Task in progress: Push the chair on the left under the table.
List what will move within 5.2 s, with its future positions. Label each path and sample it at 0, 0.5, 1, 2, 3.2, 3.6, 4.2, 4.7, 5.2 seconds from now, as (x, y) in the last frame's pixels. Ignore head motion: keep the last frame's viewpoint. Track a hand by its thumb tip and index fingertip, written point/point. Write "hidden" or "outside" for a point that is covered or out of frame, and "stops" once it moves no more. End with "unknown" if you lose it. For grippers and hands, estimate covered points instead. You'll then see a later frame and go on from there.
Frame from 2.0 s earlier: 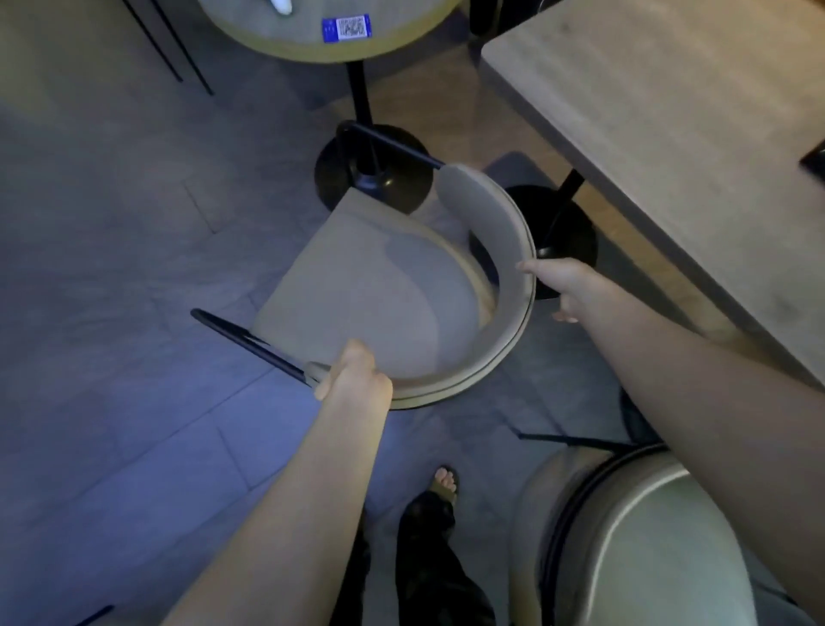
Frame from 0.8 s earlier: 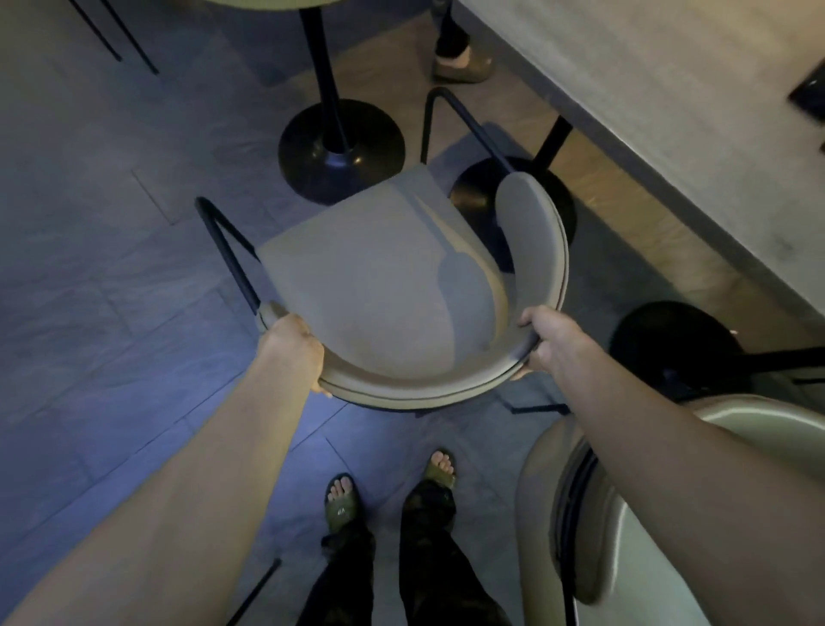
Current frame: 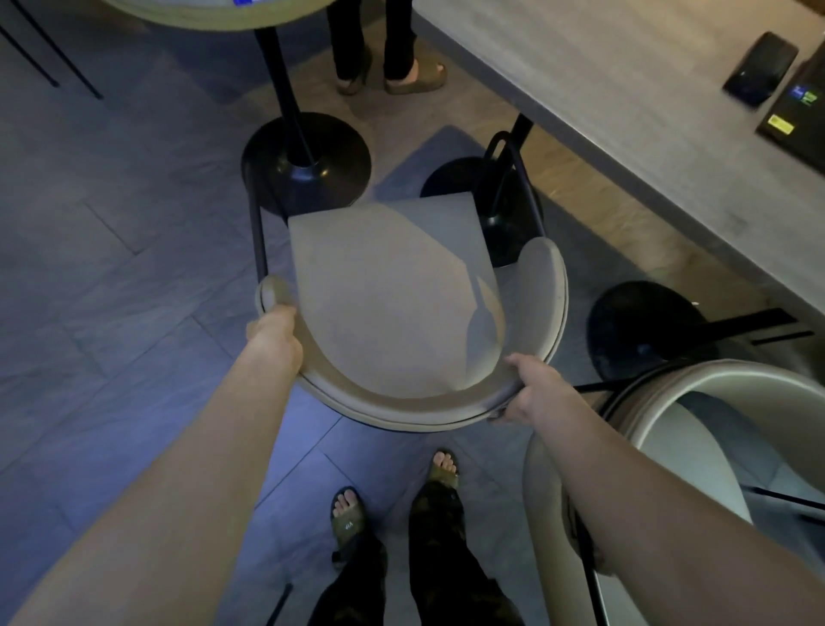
beige padded chair with black metal arms: (402, 303) (404, 305) (408, 305) (436, 328) (456, 320) stops
left hand: (293, 302)/(278, 317) (339, 348)/(322, 373) (330, 349)/(320, 368) (329, 293)/(307, 304) (351, 328)/(346, 330) (352, 318)/(345, 327) (353, 315)/(349, 322) (391, 318)/(343, 324) (664, 458)/(681, 478)
right hand: (496, 362)/(493, 372) (526, 290)/(545, 306) (526, 311)/(542, 314) (524, 406)/(522, 402) (543, 400)/(543, 400) (536, 397)/(533, 396) (538, 379)/(539, 387) (603, 409)/(575, 420) (668, 602)/(611, 580)

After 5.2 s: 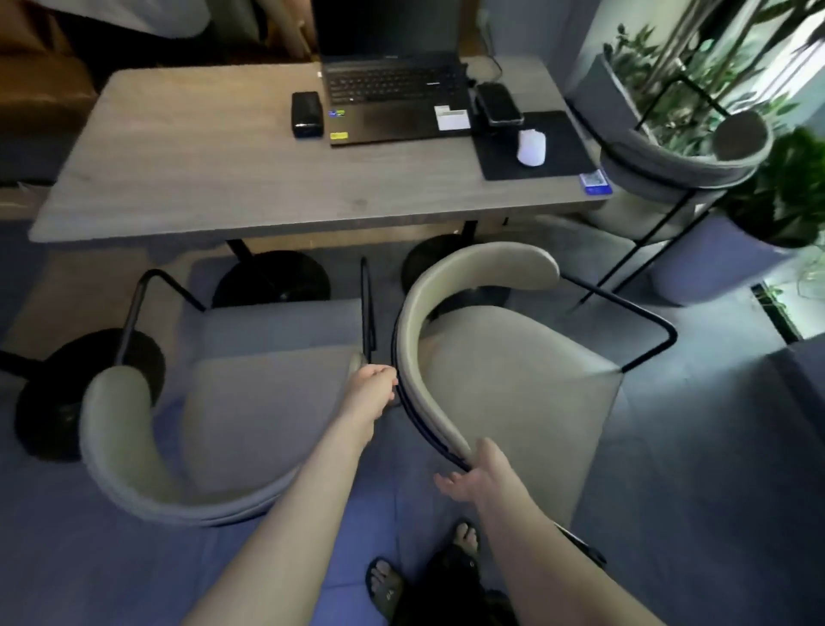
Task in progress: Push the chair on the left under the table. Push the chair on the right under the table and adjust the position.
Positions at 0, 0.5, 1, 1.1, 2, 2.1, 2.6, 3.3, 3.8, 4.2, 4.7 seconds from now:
beige padded chair with black metal arms: (509, 394) (497, 388) (490, 373) (494, 375) (519, 390) (528, 395) (550, 398) (549, 398) (544, 396) (545, 405) (535, 406)
left hand: (388, 371)/(397, 374) (414, 328)/(385, 315) (455, 286)/(417, 282) (452, 292)/(417, 279) (437, 362)/(418, 361) (445, 377)/(426, 376) (483, 427)/(473, 428) (494, 331)/(456, 324) (491, 322)/(469, 328) (475, 355)/(459, 362) (460, 415)/(451, 423)
right hand: (474, 438)/(456, 457) (451, 407)/(432, 430) (441, 405)/(432, 419) (440, 408)/(433, 425) (505, 467)/(509, 482) (522, 484)/(535, 499) (600, 485)/(614, 495) (587, 470)/(575, 492) (576, 494)/(575, 498) (614, 504)/(616, 505) (659, 464)/(662, 454)

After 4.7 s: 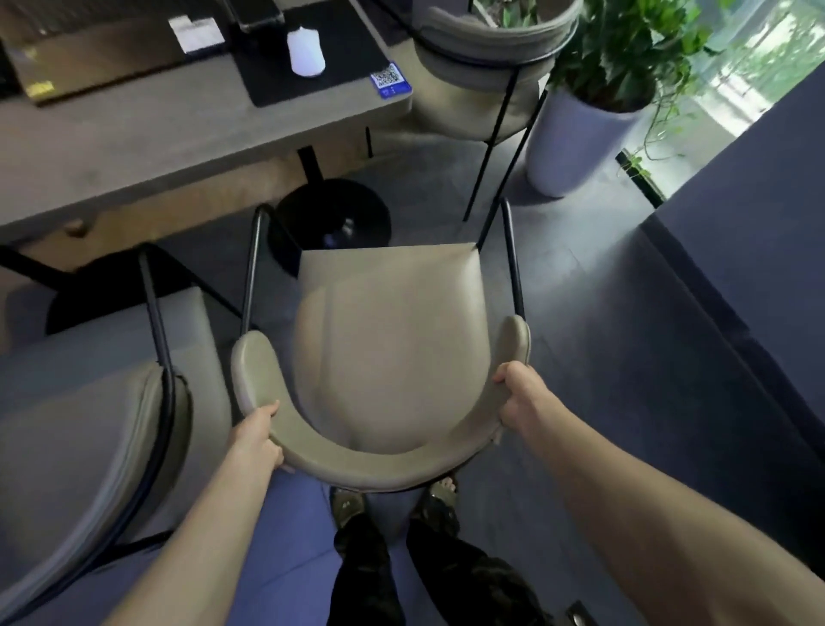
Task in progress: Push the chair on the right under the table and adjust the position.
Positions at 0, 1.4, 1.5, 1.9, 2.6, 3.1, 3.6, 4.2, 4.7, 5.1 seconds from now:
beige padded chair with black metal arms: (90, 432) (90, 432) (90, 432) (90, 432) (90, 432) (90, 432) outside outside stops
beige padded chair with black metal arms: (389, 355) (365, 334) (362, 332) (348, 334) (338, 341) (331, 343) stops
left hand: (284, 399)/(285, 408) (276, 374)/(276, 394) (276, 379)/(275, 397) (252, 382)/(249, 404) (238, 381)/(246, 415) (196, 382)/(181, 413) (149, 386)/(147, 389) (151, 390)/(146, 381) (154, 380)/(153, 374) (152, 381)/(148, 375)
right hand: (498, 382)/(510, 367) (468, 351)/(472, 347) (467, 347)/(471, 342) (447, 342)/(448, 336) (437, 335)/(448, 335) (431, 342)/(466, 343) (226, 383)/(257, 372) (171, 403)/(207, 364) (172, 400)/(199, 362) (176, 402)/(200, 364)

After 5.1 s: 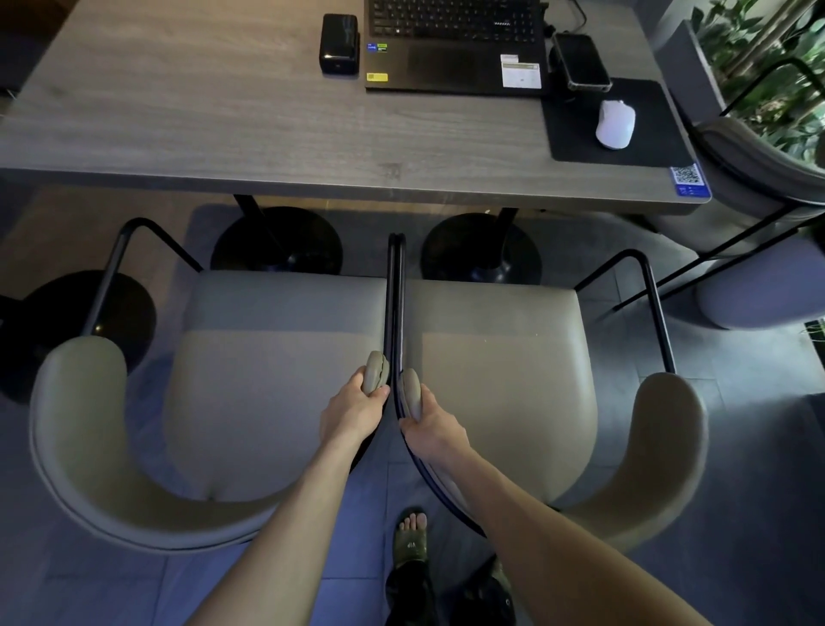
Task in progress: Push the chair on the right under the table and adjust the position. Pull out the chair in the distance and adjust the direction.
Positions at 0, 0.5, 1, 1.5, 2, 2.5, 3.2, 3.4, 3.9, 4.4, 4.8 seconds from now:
beige padded chair with black metal arms: (254, 391) (253, 393) (253, 393) (238, 355) (238, 355) (238, 355) (238, 355) (238, 355) hidden hidden hidden
beige padded chair with black metal arms: (516, 398) (516, 398) (515, 399) (569, 309) stops
beige padded chair with black metal arms: (754, 187) (754, 187) (754, 187) (754, 187) (754, 187) (754, 187) (754, 187) (754, 187) (754, 187) (744, 162) (739, 168)
left hand: (383, 380)/(369, 367) (383, 382)/(372, 371) (390, 394)/(375, 374) (431, 365)/(438, 365) outside outside outside outside (810, 101)/(739, 143) (767, 137)/(753, 148) (775, 168)/(760, 176)
right hand: (404, 415)/(421, 381) (402, 412)/(421, 378) (398, 412)/(427, 378) (504, 386)/(487, 383) outside outside outside outside outside outside outside

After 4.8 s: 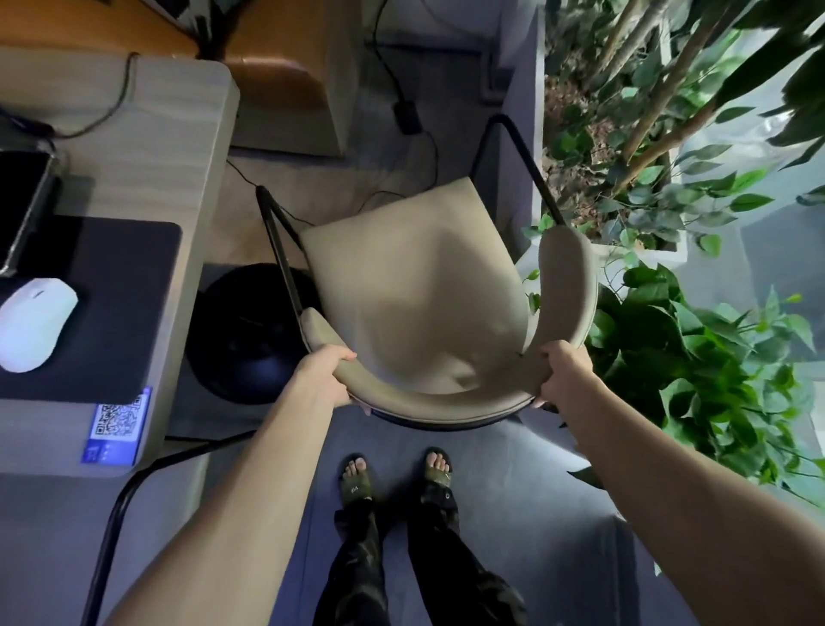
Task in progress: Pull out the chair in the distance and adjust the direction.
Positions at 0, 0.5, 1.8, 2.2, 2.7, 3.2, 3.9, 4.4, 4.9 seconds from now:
beige padded chair with black metal arms: (432, 297) (435, 294) (444, 293) (439, 300) (409, 312) (403, 309) (404, 312) (412, 321) (421, 326)
left hand: (361, 359)/(352, 363) (386, 358)/(374, 365) (367, 348)/(342, 327) (379, 358)/(346, 344) (376, 400)/(344, 404) (335, 368)/(329, 390) (252, 352)/(272, 357) (262, 399)/(293, 402) (295, 414)/(323, 415)
right hand: (539, 350)/(548, 342) (558, 326)/(568, 326) (512, 382)/(523, 381) (531, 388)/(538, 377) (526, 349)/(531, 341) (519, 333)/(524, 346) (471, 392)/(486, 389) (505, 383)/(515, 377) (532, 388)/(533, 378)

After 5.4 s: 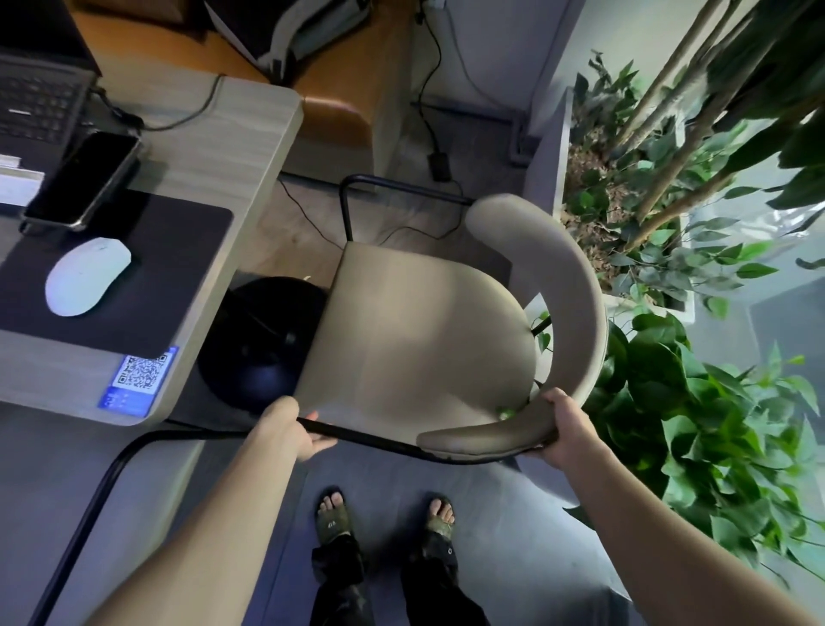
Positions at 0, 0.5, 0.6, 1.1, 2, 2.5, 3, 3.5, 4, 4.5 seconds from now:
beige padded chair with black metal arms: (436, 343) (425, 337) (419, 333) (382, 320) (394, 315) (397, 317) (389, 316) (388, 317) (388, 314) (396, 313)
left hand: (298, 399)/(311, 408) (275, 392)/(284, 393) (269, 389)/(278, 388) (225, 385)/(236, 385) (268, 384)/(271, 384) (282, 373)/(266, 365) (349, 401)/(342, 404) (343, 402)/(338, 404) (405, 359)/(398, 355) (448, 398)/(436, 379)
right hand: (538, 389)/(550, 398) (546, 385)/(555, 379) (539, 377)/(547, 371) (496, 358)/(507, 351) (510, 345)/(518, 342) (511, 332)/(547, 320) (397, 408)/(412, 384) (389, 406)/(405, 386) (485, 336)/(530, 313) (507, 342)/(519, 334)

